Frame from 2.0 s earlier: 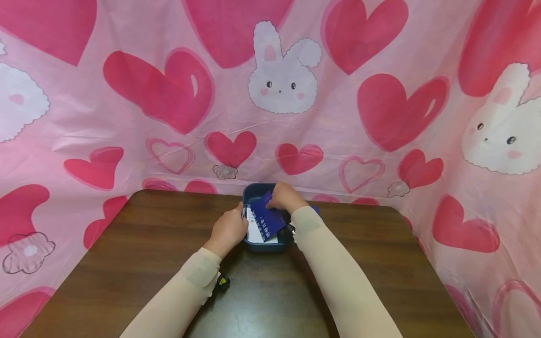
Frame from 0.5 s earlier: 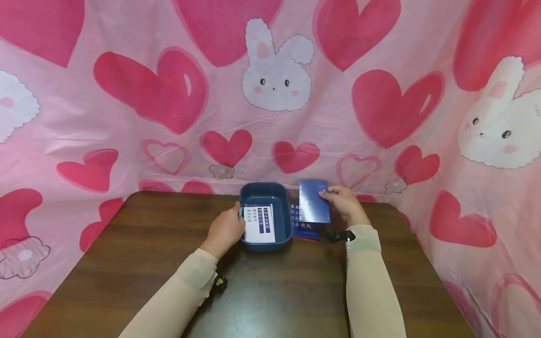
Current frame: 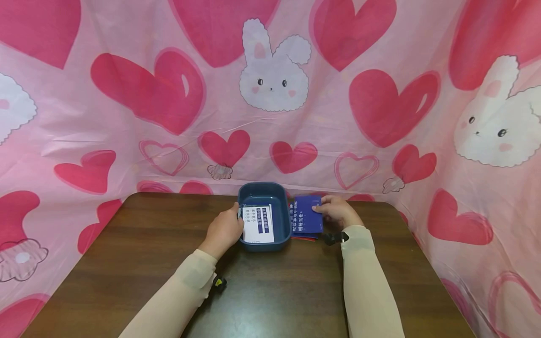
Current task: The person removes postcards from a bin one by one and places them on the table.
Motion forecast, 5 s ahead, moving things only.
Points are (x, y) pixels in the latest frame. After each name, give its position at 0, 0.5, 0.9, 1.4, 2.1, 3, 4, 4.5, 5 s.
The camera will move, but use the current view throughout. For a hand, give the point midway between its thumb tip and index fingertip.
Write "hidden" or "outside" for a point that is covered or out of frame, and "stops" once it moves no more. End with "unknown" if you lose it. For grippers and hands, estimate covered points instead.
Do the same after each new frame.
dark blue postcard with small white text: (309, 214) (304, 221) (304, 221) (303, 220) (294, 219) stops
white postcard with navy stripes: (258, 223) (258, 223) (258, 223) (258, 223) (258, 223) (257, 225) (263, 208) (290, 195) (312, 204)
right hand: (315, 209) (315, 218) (314, 215) (316, 210) (305, 197) (257, 211) (265, 196) (297, 185) (319, 198)

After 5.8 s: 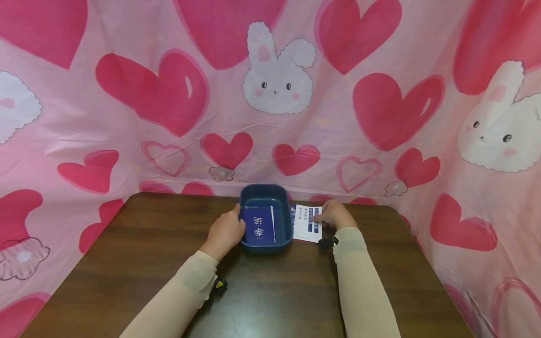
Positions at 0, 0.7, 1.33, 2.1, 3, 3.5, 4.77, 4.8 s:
blue postcard with two large characters (幸运): (258, 225) (258, 225) (258, 225) (258, 225) (258, 226) (258, 220) (315, 205) (316, 205)
right hand: (317, 221) (320, 216) (308, 202) (260, 209) (263, 218) (266, 206) (322, 190) (323, 191)

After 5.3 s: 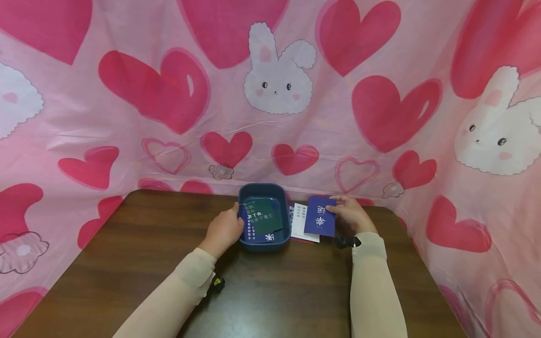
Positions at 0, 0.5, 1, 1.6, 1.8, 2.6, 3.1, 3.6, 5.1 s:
blue postcard with two large characters (幸运): (320, 216) (310, 222) (306, 221) (304, 221) stops
green postcard: (263, 215) (263, 215) (263, 215) (263, 215) (263, 215) (263, 215) (263, 215) (259, 217) (289, 204)
right hand: (328, 204) (319, 212) (314, 211) (314, 212) (313, 210) (284, 194) (261, 201) (258, 208) (297, 192)

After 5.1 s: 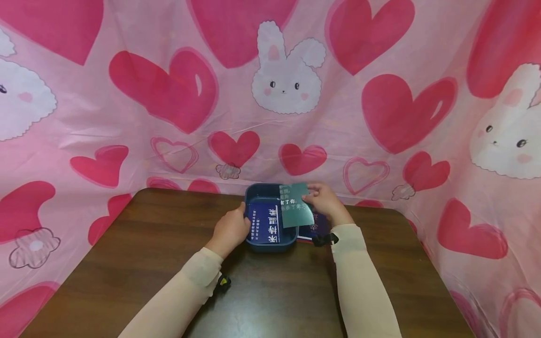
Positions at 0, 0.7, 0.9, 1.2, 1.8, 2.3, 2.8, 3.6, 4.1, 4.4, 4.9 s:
green postcard: (296, 205) (320, 205) (322, 208) (321, 215) (315, 223) (314, 223) (306, 224) stops
blue postcard with underlined heading (保持温柔): (265, 224) (265, 224) (265, 224) (265, 224) (265, 224) (265, 224) (265, 224) (265, 224) (265, 224) (255, 230) (257, 227)
right hand: (304, 192) (329, 201) (330, 205) (328, 213) (327, 223) (326, 221) (321, 207) (277, 198) (269, 206) (265, 210) (269, 207)

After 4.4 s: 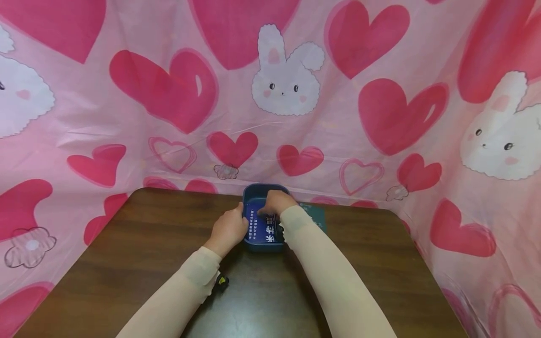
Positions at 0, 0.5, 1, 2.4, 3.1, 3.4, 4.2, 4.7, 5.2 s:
blue postcard with underlined heading (保持温柔): (263, 225) (265, 223) (265, 217) (318, 206) (321, 218) (319, 221) (319, 222) (319, 222) (323, 222)
right hand: (263, 210) (266, 207) (271, 203) (326, 195) (326, 211) (324, 214) (325, 216) (322, 210) (312, 199)

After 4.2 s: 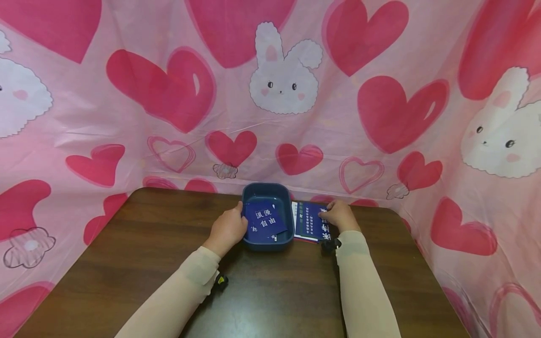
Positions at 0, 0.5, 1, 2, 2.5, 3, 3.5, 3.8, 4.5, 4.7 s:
blue postcard with four large characters (浪漫自由): (266, 219) (266, 219) (266, 219) (266, 219) (265, 219) (264, 217) (274, 206) (294, 202) (325, 206) (326, 211)
right hand: (325, 215) (322, 209) (312, 198) (267, 198) (264, 210) (264, 204) (275, 192) (297, 196) (329, 203) (329, 205)

